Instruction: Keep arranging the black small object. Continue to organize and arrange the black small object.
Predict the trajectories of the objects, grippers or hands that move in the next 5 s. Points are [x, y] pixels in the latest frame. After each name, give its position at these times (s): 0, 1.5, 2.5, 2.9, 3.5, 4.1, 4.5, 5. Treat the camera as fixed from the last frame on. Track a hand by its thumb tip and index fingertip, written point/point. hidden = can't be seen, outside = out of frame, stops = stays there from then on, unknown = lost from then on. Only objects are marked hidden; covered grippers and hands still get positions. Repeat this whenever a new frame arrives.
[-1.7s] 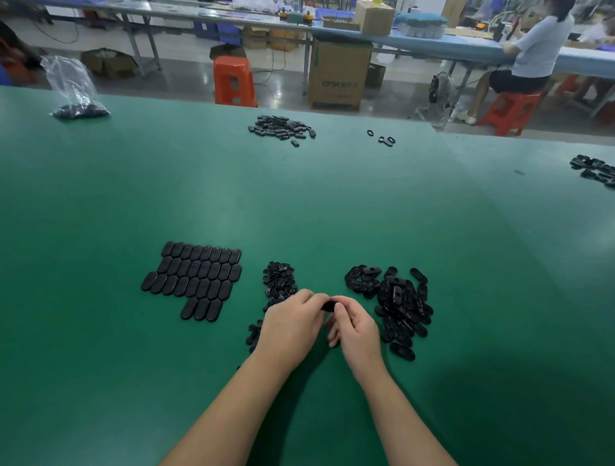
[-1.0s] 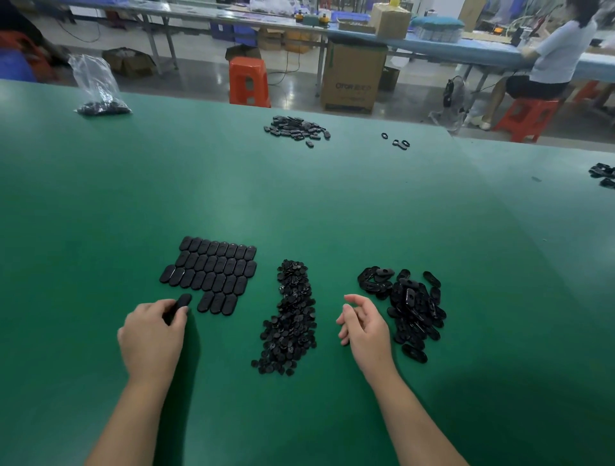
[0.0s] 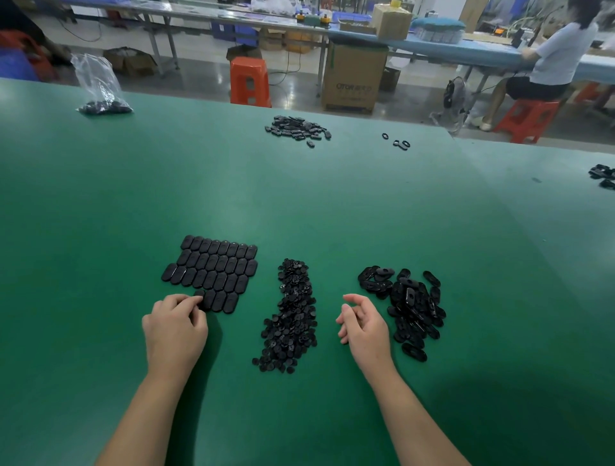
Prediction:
black oval plastic shell: hidden hidden [369, 285] [368, 278] [344, 309] [343, 313] stops
left hand: [192, 314]/[197, 303] [261, 319]/[270, 304] [266, 312]/[268, 309] [265, 312]/[267, 309] [266, 313]/[271, 308] [263, 312]/[267, 311] [263, 316]/[268, 305] [263, 314]/[268, 306]
right hand: [344, 307]/[341, 300] [343, 309]/[338, 306] [366, 288]/[370, 280] [364, 276]/[364, 284] [350, 310]/[348, 303] [347, 311]/[349, 311] stops

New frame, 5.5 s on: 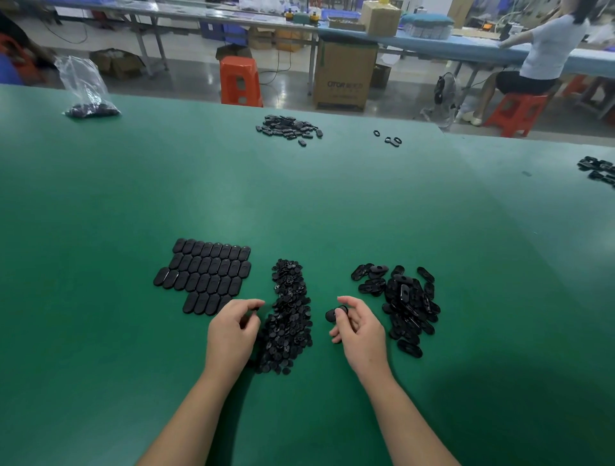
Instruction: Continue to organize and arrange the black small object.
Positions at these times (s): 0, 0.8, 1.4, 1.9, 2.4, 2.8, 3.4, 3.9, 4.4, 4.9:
black oval plastic shell: [336, 313] [338, 306] [337, 304] [341, 305] [340, 306] [340, 306] [341, 305] [343, 306] [343, 306] [182, 296]
small black plastic insert: [256, 309] [294, 307] [325, 305] hidden hidden hidden hidden hidden hidden hidden
left hand: [252, 316]/[264, 303] [254, 313]/[264, 301] [320, 306]/[327, 304] [332, 306]/[337, 308] [336, 309]/[333, 310] [338, 308]/[334, 309] [333, 307]/[334, 310] [335, 307]/[335, 309] [334, 306]/[338, 292] [179, 306]/[172, 300]

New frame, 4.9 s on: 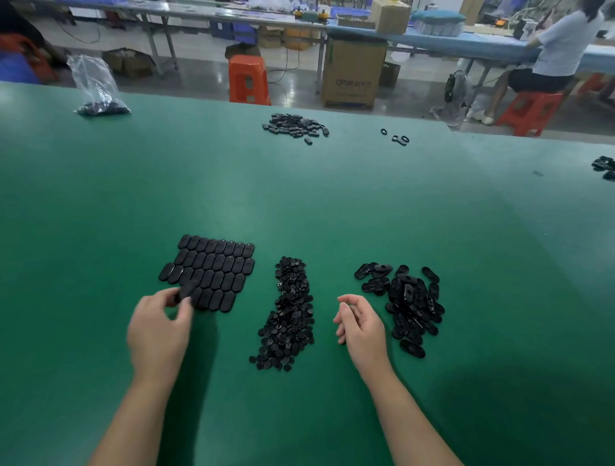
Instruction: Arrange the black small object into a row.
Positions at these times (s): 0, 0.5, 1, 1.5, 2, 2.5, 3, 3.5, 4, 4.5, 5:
black oval plastic shell: [186, 291] [170, 306] [181, 297] stops
black oval plastic shell: hidden hidden hidden hidden [360, 272] [360, 272] [360, 272] [362, 270] [340, 273] [330, 300] [329, 302]
left hand: [183, 301]/[177, 295] [165, 315]/[166, 303] [172, 309]/[179, 297] [174, 305]/[182, 295] [256, 293]/[263, 280] [264, 286]/[273, 271] [268, 294]/[266, 294] [268, 294]/[267, 296] [267, 292]/[268, 293] [264, 299]/[266, 299] [272, 296]/[266, 306]
right hand: [343, 306]/[336, 303] [341, 307]/[337, 303] [340, 308]/[336, 303] [339, 308]/[336, 305] [338, 309]/[334, 307] [337, 310]/[332, 308] [336, 307]/[330, 306] [359, 273]/[372, 268] [345, 273]/[342, 272] [335, 309]/[335, 292] [334, 309]/[332, 297]

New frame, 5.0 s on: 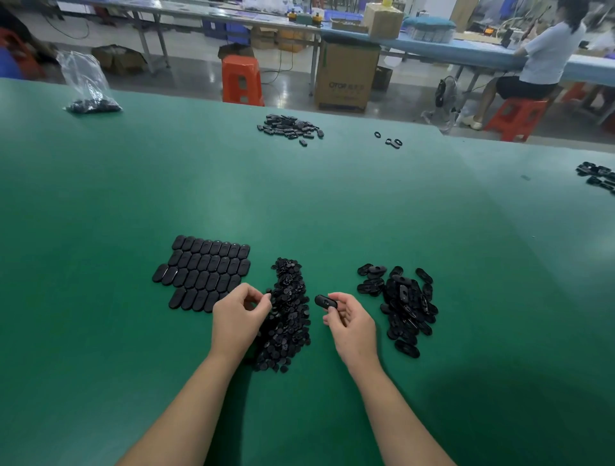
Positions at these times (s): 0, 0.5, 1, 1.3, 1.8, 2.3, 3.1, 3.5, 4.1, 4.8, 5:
small black plastic insert: [268, 294] [284, 284] [323, 292] hidden hidden hidden hidden hidden hidden hidden hidden
left hand: [268, 298]/[263, 307] [276, 287]/[280, 284] [317, 295]/[321, 295] [324, 298]/[331, 296] [320, 298]/[322, 299] [324, 299]/[327, 299] [328, 303]/[322, 304] [328, 303]/[323, 298] [322, 302]/[326, 301] [323, 299]/[328, 296] [322, 301]/[326, 289]

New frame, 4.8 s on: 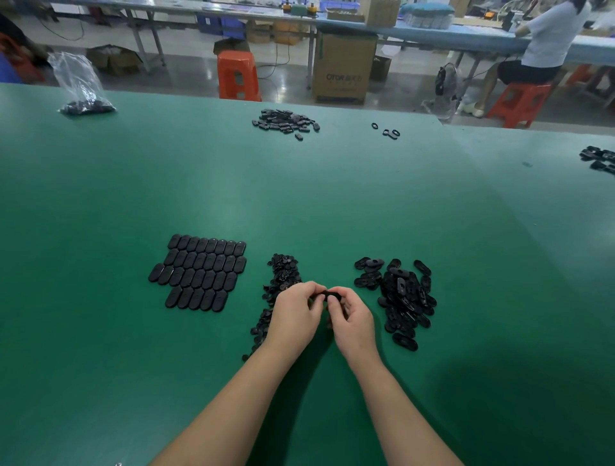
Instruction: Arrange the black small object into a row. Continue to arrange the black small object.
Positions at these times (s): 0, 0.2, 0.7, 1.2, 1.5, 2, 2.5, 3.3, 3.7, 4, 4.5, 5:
black oval plastic shell: [331, 295] [328, 296] [254, 272] [153, 304] [157, 300] [162, 294] stops
black oval plastic shell: hidden hidden hidden hidden hidden hidden hidden hidden hidden [362, 281] [361, 266] [328, 287]
left hand: [319, 294]/[324, 290] [318, 296]/[322, 284] [251, 280]/[249, 265] [150, 306]/[144, 303] [149, 303]/[149, 303] [156, 296]/[153, 300] [182, 285]/[184, 282] [258, 297]/[266, 289] [262, 294]/[263, 296] stops
right hand: [330, 299]/[325, 295] [328, 298]/[325, 298] [332, 296]/[326, 292] [331, 298]/[323, 297] [331, 298]/[323, 297] [330, 298]/[323, 298] [331, 298]/[322, 298] [326, 299]/[319, 300] [343, 286]/[336, 282] [362, 282]/[362, 270] [357, 269]/[356, 263] [332, 290]/[329, 291]

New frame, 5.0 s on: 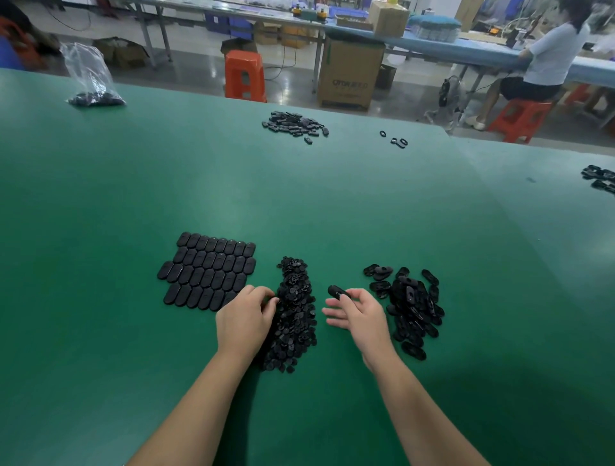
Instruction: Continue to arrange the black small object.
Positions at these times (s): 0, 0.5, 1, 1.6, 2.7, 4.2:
small black plastic insert: [277, 297] [273, 294] [269, 291] [264, 290] hidden hidden
left hand: [275, 299]/[274, 300] [269, 295]/[268, 290] [265, 296]/[270, 288] [263, 297]/[265, 281] [332, 297]/[335, 297] [333, 299]/[333, 300]
right hand: [342, 296]/[339, 297] [341, 306]/[343, 288] [337, 303]/[338, 302] [341, 304]/[348, 281] [344, 303]/[335, 300] [342, 305]/[335, 299]

